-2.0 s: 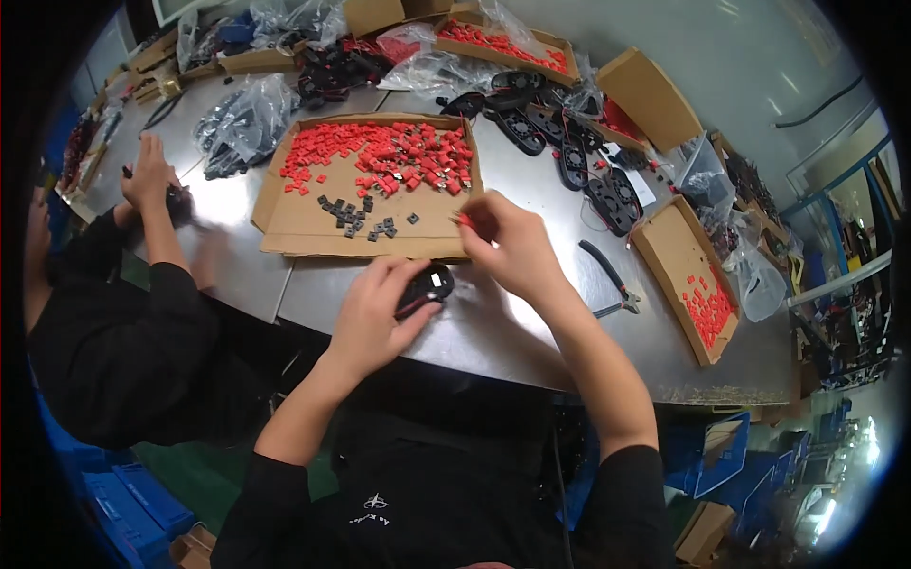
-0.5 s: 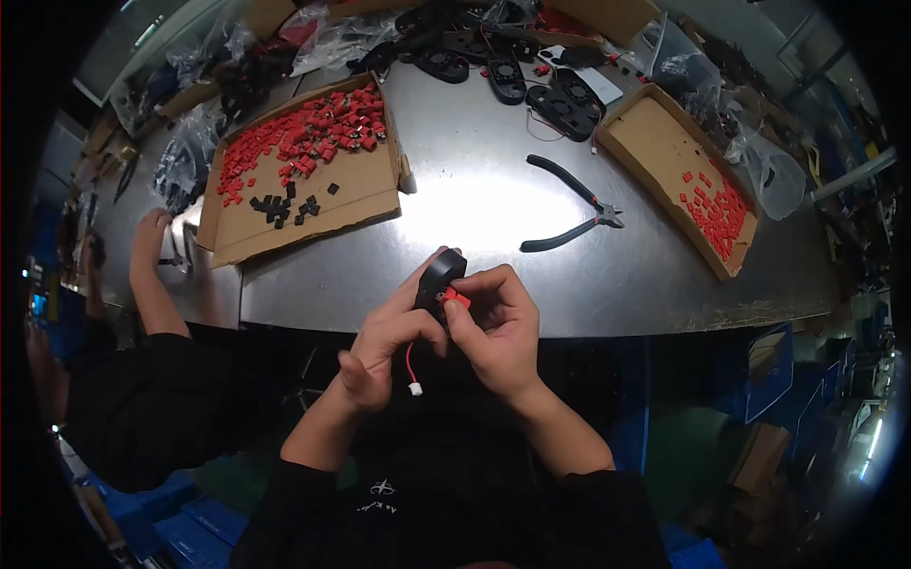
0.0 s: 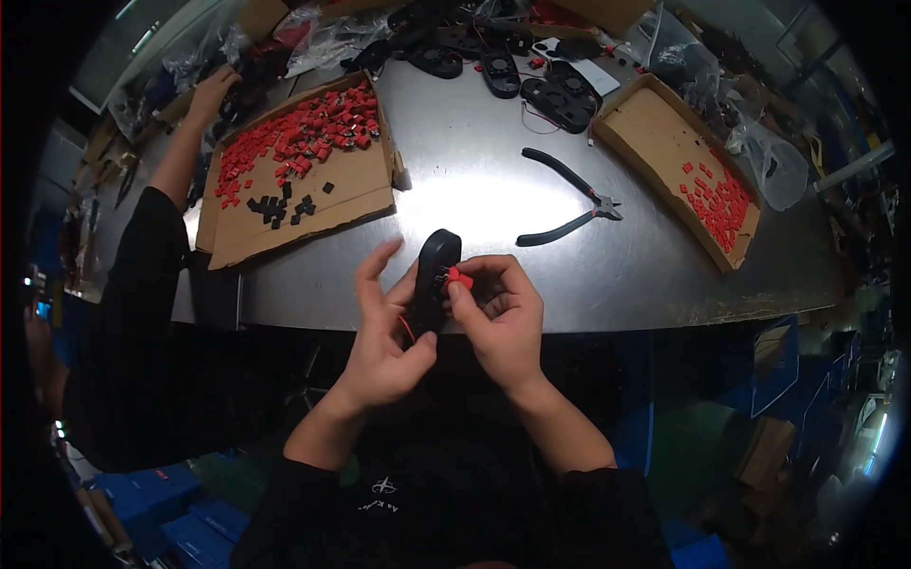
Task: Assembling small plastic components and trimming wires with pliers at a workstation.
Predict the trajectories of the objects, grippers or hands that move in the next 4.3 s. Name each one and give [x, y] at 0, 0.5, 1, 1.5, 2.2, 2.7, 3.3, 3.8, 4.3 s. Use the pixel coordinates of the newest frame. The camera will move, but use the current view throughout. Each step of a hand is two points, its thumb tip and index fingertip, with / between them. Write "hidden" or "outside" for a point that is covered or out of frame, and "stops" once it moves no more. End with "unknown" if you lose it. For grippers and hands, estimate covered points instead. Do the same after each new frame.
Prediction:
black oval fan housing with wire: [434, 277] [446, 269] [432, 276] [425, 294] [462, 259] [478, 287] [487, 277] [502, 293] [523, 276]
red connector with metal pins: [457, 279] [466, 284] [450, 295] [444, 313] hidden hidden hidden hidden hidden
left hand: [434, 320]/[418, 275] [426, 290]/[448, 263] [422, 308]/[427, 271] [429, 334]/[419, 296] [463, 288]/[466, 257] [456, 311]/[469, 286] [466, 317]/[475, 277] [483, 310]/[488, 261] [513, 309]/[508, 253]
right hand: [445, 293]/[457, 270] [453, 300]/[468, 275] [441, 310]/[453, 285] [432, 327]/[444, 306] [512, 268]/[493, 264] [511, 318]/[508, 220] [501, 299]/[510, 201] [512, 319]/[523, 264] [533, 305]/[546, 247]

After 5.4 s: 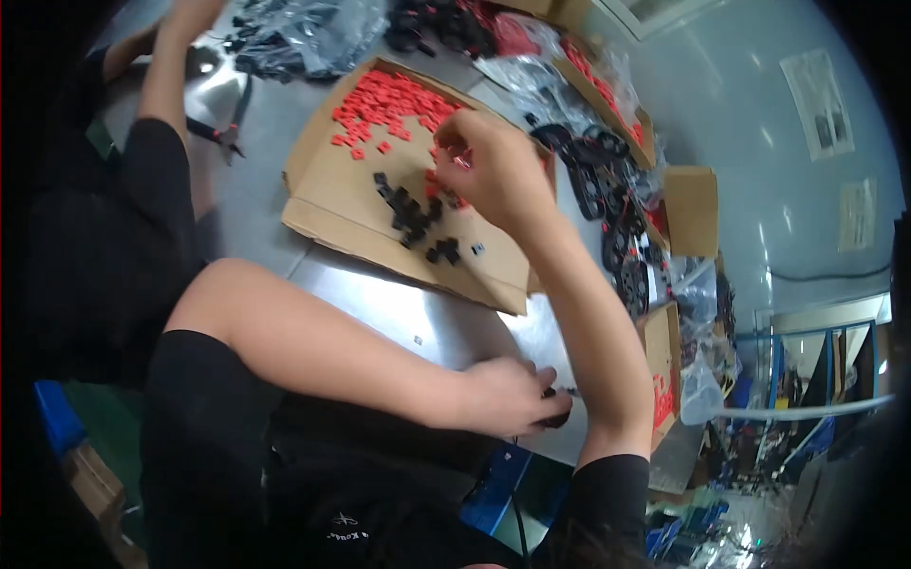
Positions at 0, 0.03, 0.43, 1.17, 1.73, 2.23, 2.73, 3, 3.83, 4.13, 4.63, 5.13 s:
black oval fan housing with wire: [552, 408] [552, 407] [542, 409] [539, 379] [538, 371] [544, 376] [540, 373] [545, 373] [549, 373] [549, 374] [555, 380] [556, 386]
small red square cap: [438, 151] [456, 160] [559, 332] [569, 348] [554, 372] [540, 393] [543, 383] [548, 383] [552, 385] [549, 386] hidden hidden
black-handled cutting pliers: [569, 391] [569, 391] [569, 391] [569, 391] [569, 391] [569, 391] [569, 391] [569, 391] [609, 394] [608, 394] [607, 396] [620, 407]
left hand: [535, 432]/[555, 400] [535, 431]/[555, 399] [525, 429]/[545, 397] [518, 402]/[545, 364] [523, 404]/[547, 364] [523, 402]/[546, 364] [523, 395]/[548, 358] [525, 395]/[548, 360] [535, 395]/[549, 361] [534, 395]/[548, 361] [539, 394]/[545, 366] [526, 400]/[539, 361]
right hand: [445, 153]/[445, 139] [467, 169]/[466, 153] [568, 345]/[572, 333] [571, 364]/[577, 356] [556, 405]/[560, 390] [564, 413]/[549, 396] [559, 426]/[571, 367] [576, 376]/[605, 320] [674, 442]/[657, 361] [665, 443]/[650, 358] [683, 436]/[620, 360] [699, 423]/[632, 412]

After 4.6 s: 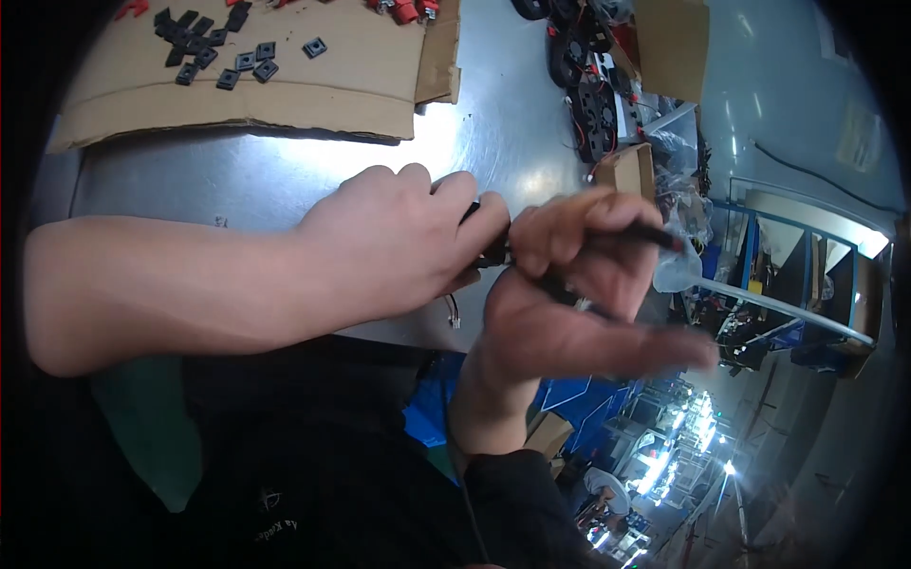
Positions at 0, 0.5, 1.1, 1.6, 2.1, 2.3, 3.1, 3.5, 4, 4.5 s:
black oval fan housing with wire: [481, 239] [485, 249] [465, 268] [486, 247] [488, 246] [489, 244] [478, 236] [479, 233] [480, 236] [452, 239]
black-handled cutting pliers: [569, 267] [591, 269] [600, 235] [602, 274] [584, 293] [553, 340] [590, 310] [593, 308] [585, 294] [605, 304]
left hand: [457, 264]/[460, 217] [440, 274]/[451, 211] [439, 283]/[457, 215] [435, 276]/[472, 208] [445, 256]/[463, 211] [455, 263]/[462, 209] [443, 270]/[476, 197] [446, 269]/[473, 195] [442, 270]/[465, 202] [446, 244]/[467, 191]
right hand: [709, 366]/[593, 204] [722, 331]/[617, 306] [711, 237]/[615, 323] [721, 390]/[645, 234] [685, 441]/[634, 262] [599, 494]/[581, 348] [663, 438]/[643, 288] [692, 425]/[653, 280] [701, 420]/[627, 252] [680, 355]/[510, 289]

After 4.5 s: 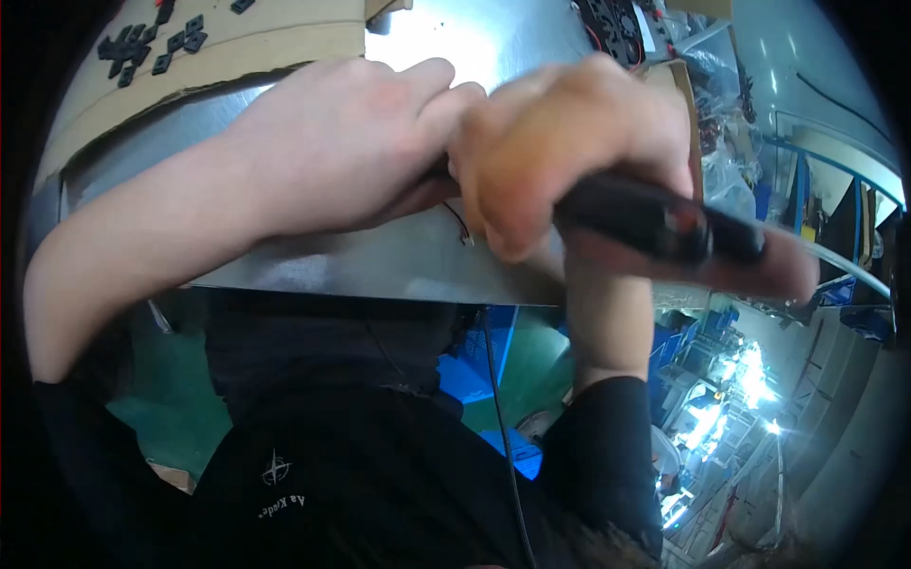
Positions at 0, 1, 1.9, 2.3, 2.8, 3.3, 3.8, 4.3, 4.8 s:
black oval fan housing with wire: [444, 168] [427, 177] [490, 156] [488, 144] [470, 160] [455, 158] hidden hidden hidden
small red square cap: [463, 175] [435, 179] hidden hidden [471, 170] [459, 169] hidden hidden hidden
black-handled cutting pliers: [612, 211] [615, 103] [564, 298] [602, 173] [648, 224] [615, 234] [578, 49] [568, 77] [568, 77]
left hand: [438, 176]/[453, 110] [402, 188]/[447, 118] [433, 189]/[459, 116] [442, 192]/[447, 106] [438, 198]/[448, 112] [415, 200]/[459, 106] unknown
right hand: [757, 318]/[482, 212] [782, 181]/outside [612, 498]/[621, 290] [789, 296]/[659, 84] [767, 346]/[748, 178] [747, 384]/[735, 143] [536, 46]/[553, 14] [435, 88]/outside outside

